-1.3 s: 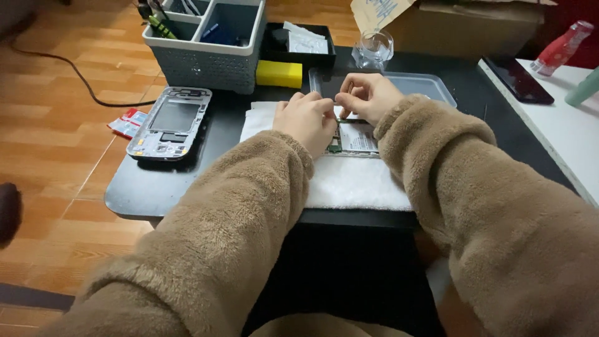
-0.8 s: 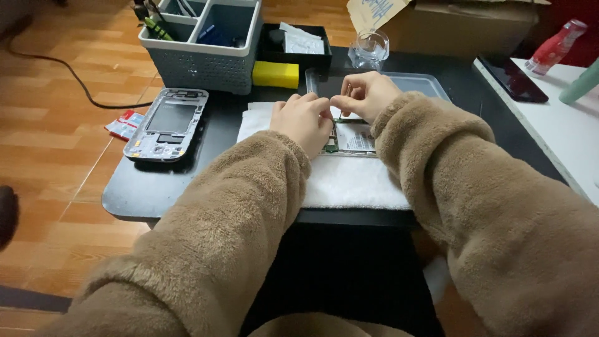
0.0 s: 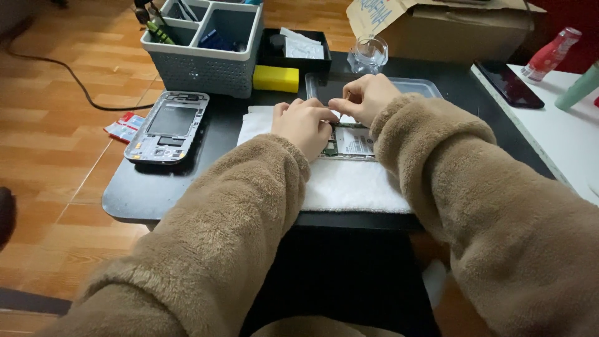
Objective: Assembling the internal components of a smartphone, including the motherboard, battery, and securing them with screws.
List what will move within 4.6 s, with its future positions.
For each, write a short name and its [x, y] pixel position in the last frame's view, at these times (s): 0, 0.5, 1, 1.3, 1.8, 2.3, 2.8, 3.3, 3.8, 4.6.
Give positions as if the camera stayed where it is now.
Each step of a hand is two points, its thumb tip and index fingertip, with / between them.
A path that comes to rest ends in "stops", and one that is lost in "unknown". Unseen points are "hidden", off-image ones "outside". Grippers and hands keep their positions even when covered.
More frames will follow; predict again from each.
thin metal pry tool: [342, 115] [343, 114] [341, 117] [340, 116] [342, 116] [341, 117] [340, 118] [375, 114] [412, 110] [429, 126]
left hand: [325, 125]/[336, 124] [325, 126]/[336, 127] [326, 126]/[334, 128] [326, 126]/[334, 128] [328, 126]/[334, 129] [328, 126]/[333, 127] [327, 125]/[334, 126] [325, 127]/[326, 123] [328, 110]/[332, 108] [388, 105]/[392, 108]
right hand: [331, 105]/[346, 115] [331, 86]/[346, 120] [331, 105]/[345, 119] [338, 107]/[347, 104] [327, 93]/[343, 113] [333, 113]/[346, 122] [341, 112]/[350, 111] [331, 115]/[344, 111] [398, 102]/[400, 111] [419, 118]/[424, 134]

